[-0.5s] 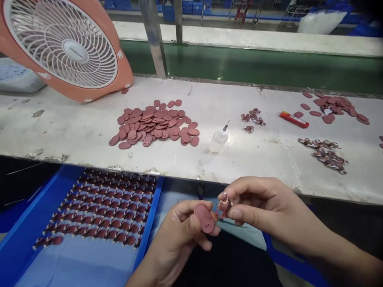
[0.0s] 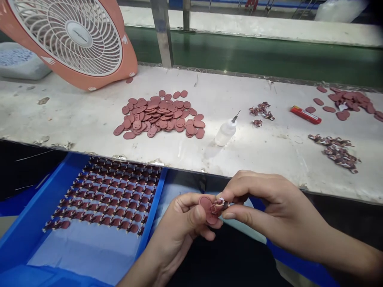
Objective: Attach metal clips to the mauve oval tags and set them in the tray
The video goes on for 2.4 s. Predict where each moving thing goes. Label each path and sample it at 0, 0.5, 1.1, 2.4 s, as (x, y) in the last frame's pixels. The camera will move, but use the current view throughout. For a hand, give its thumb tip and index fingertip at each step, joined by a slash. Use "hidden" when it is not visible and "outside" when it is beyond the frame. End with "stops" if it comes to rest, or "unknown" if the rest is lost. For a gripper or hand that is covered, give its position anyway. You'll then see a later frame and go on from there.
mauve oval tag: (208, 210) (205, 205) (202, 206) (193, 215)
small metal clip: (220, 206) (217, 207) (216, 215) (222, 238)
left hand: (208, 205)/(216, 207) (203, 199)/(211, 205) (202, 200)/(212, 208) (195, 221)/(205, 221)
right hand: (222, 208)/(221, 207) (220, 207)/(215, 205) (219, 212)/(212, 213) (213, 233)/(204, 236)

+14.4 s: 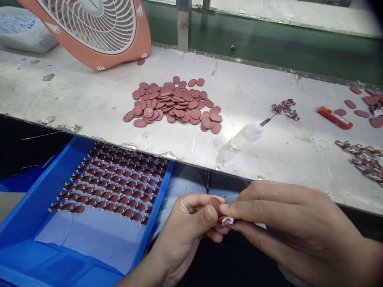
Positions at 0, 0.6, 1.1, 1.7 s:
mauve oval tag: (215, 208) (214, 206) (213, 206) (207, 205)
small metal clip: (226, 220) (225, 219) (222, 219) (213, 212)
left hand: (219, 204)/(225, 211) (217, 205)/(222, 214) (216, 204)/(221, 212) (196, 198)/(215, 207)
right hand: (239, 219)/(219, 219) (237, 216)/(227, 226) (233, 217)/(221, 222) (230, 214)/(214, 198)

